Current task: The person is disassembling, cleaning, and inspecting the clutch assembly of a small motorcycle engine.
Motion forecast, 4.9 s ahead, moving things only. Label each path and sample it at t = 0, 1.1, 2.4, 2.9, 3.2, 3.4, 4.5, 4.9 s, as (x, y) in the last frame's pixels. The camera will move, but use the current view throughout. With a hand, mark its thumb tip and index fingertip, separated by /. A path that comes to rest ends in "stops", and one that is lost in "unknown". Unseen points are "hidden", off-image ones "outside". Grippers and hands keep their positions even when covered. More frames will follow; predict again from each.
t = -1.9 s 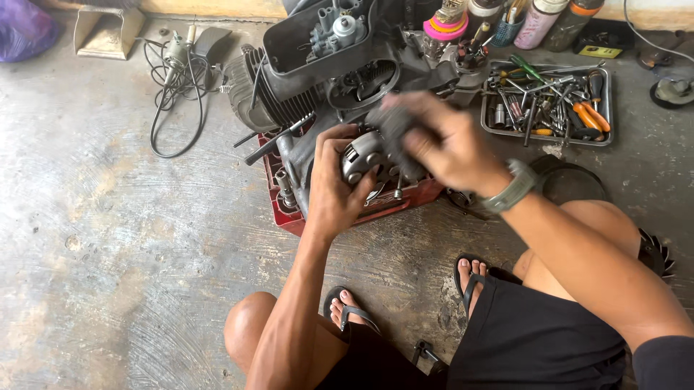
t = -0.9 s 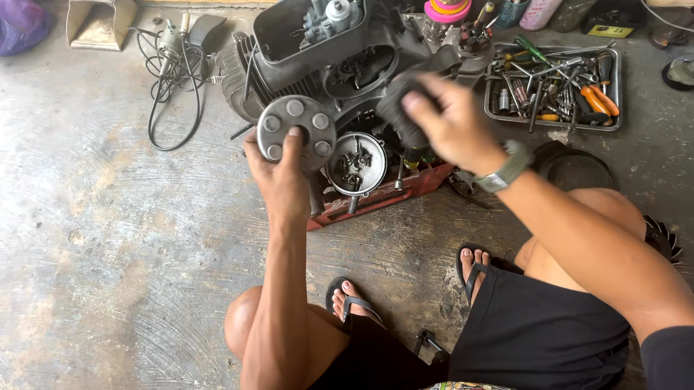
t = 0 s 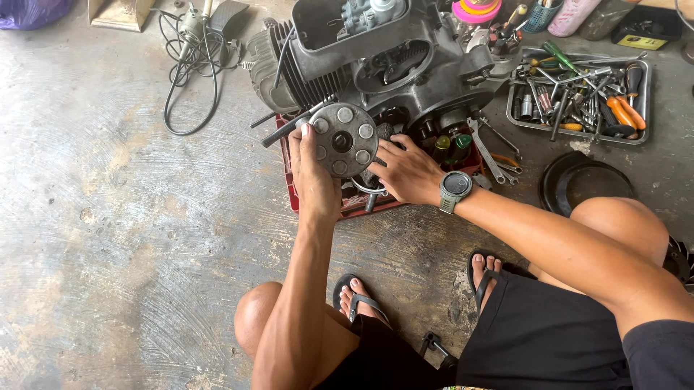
round metal clutch assembly: (342, 141) (419, 120) (402, 87) (399, 80) stops
left hand: (304, 128)/(316, 128) (427, 111)/(414, 98) (401, 89)/(386, 91) (393, 73)/(379, 88) (389, 72)/(376, 90) (382, 75)/(374, 94) stops
right hand: (384, 178)/(375, 170) (403, 155)/(441, 76) (382, 103)/(427, 63) (378, 95)/(427, 52) (377, 92)/(429, 51) (376, 93)/(430, 51) (375, 92)/(427, 46) (378, 89)/(419, 47)

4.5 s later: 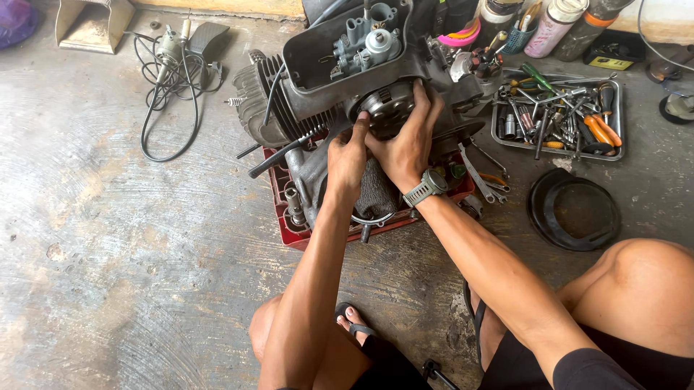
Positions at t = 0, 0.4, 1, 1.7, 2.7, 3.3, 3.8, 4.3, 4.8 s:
left hand: (371, 110)/(368, 123) (371, 108)/(366, 125) (366, 112)/(363, 127) (359, 116)/(352, 133) (351, 119)/(352, 122) (370, 93)/(360, 118) (369, 90)/(353, 117) (368, 93)/(359, 118) (363, 103)/(348, 125)
right hand: (365, 124)/(418, 81) (368, 120)/(409, 81) (369, 118)/(408, 82) (361, 117)/(414, 81) (362, 118)/(417, 80) (368, 120)/(400, 107) (361, 109)/(410, 99) (364, 110)/(414, 97) (369, 116)/(412, 98)

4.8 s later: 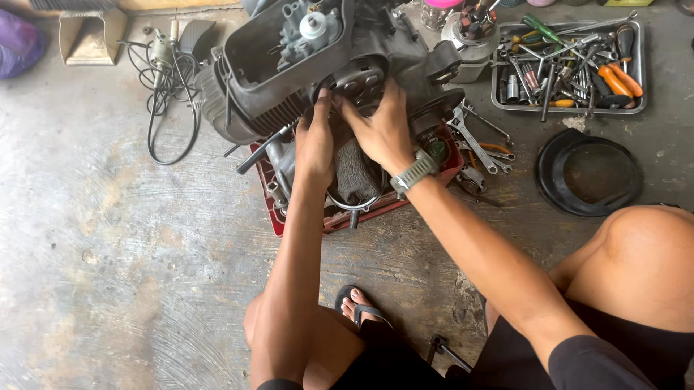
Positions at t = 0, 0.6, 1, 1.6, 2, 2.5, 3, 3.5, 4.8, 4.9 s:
dark grey rag: (356, 173) (346, 170) (342, 151) (409, 89) (409, 102) hidden hidden hidden (405, 239) (397, 231)
left hand: (322, 92)/(320, 114) (301, 151)/(294, 147) (293, 155)/(288, 144) (304, 141)/(313, 129) (307, 136)/(311, 128) (299, 136)/(326, 109) (292, 174)/(417, 123) (298, 167)/(313, 156) (392, 232)/(385, 225) (385, 223)/(380, 218)
right hand: (335, 103)/(381, 77) (352, 170)/(366, 138) (361, 146)/(362, 122) (438, 72)/(412, 67) (420, 113)/(409, 93) (406, 114)/(382, 69) (373, 223)/(341, 175) (409, 93)/(407, 97) (416, 226)/(426, 208) (407, 217)/(418, 200)

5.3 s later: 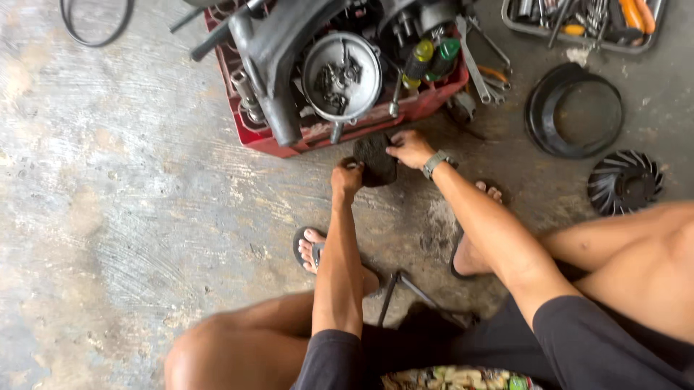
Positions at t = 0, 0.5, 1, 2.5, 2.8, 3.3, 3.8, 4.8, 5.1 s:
dark grey rag: (375, 160) (382, 175) (382, 187) stops
round metal cover holding bolts: (342, 77) (342, 77) (342, 77) (355, 175) (355, 200) (349, 200) (351, 199) (349, 199) (343, 200)
left hand: (360, 161)/(353, 159) (367, 182)/(358, 179) (358, 176)/(360, 179) (300, 163)/(342, 144) (309, 184)/(343, 167) (312, 194)/(337, 179) (318, 192)/(342, 180) (319, 191)/(342, 180) (311, 197)/(334, 185)
right hand: (386, 148)/(392, 140) (391, 168)/(397, 159) (402, 182)/(394, 176) (386, 192)/(385, 191) (381, 217)/(384, 213) (380, 184)/(371, 180) (363, 182)/(359, 180) (357, 174)/(355, 172) (374, 175)/(375, 175)

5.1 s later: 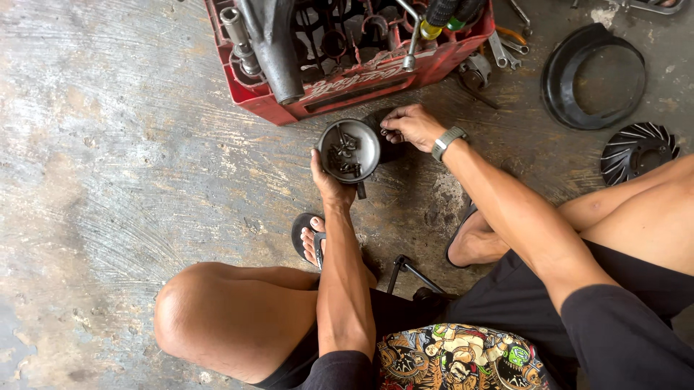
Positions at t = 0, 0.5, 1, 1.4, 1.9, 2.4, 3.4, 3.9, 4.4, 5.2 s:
left hand: (311, 148)/(336, 134) (309, 152)/(328, 137) (314, 142)/(335, 127) (321, 138)/(345, 122) (321, 139)/(346, 123) (322, 142)/(344, 127) (306, 148)/(326, 132) (305, 146)/(324, 128) (311, 140)/(333, 121) (303, 148)/(321, 129)
right hand: (380, 123)/(381, 124) (380, 137)/(384, 132) (374, 130)/(368, 126) (363, 136)/(362, 131) (365, 139)/(367, 129) (386, 129)/(384, 116) (383, 142)/(386, 134) (387, 127)/(383, 117) (358, 146)/(365, 142) (381, 126)/(381, 122)

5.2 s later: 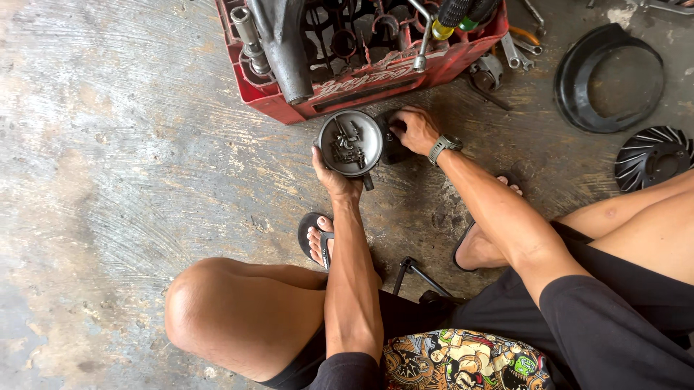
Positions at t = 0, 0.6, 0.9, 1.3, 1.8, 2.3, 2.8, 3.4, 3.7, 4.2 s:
round metal cover holding bolts: (350, 143) (355, 140) (360, 138) (364, 144) (365, 145) (363, 139) (347, 142) (354, 142) (357, 141) (364, 138)
left hand: (311, 148)/(329, 129) (317, 142)/(335, 125) (320, 138)/(340, 121) (330, 137)/(353, 121) (331, 136)/(355, 120) (325, 136)/(347, 119) (310, 145)/(327, 127) (315, 144)/(333, 127) (318, 142)/(337, 125) (322, 138)/(344, 121)
right hand: (390, 127)/(390, 122) (402, 109)/(394, 106) (384, 116)/(374, 114) (356, 135)/(351, 132) (361, 130)/(355, 133) (384, 114)/(381, 107) (401, 143)/(400, 136) (399, 143)/(398, 137) (410, 119)/(404, 116) (400, 111)/(393, 108)

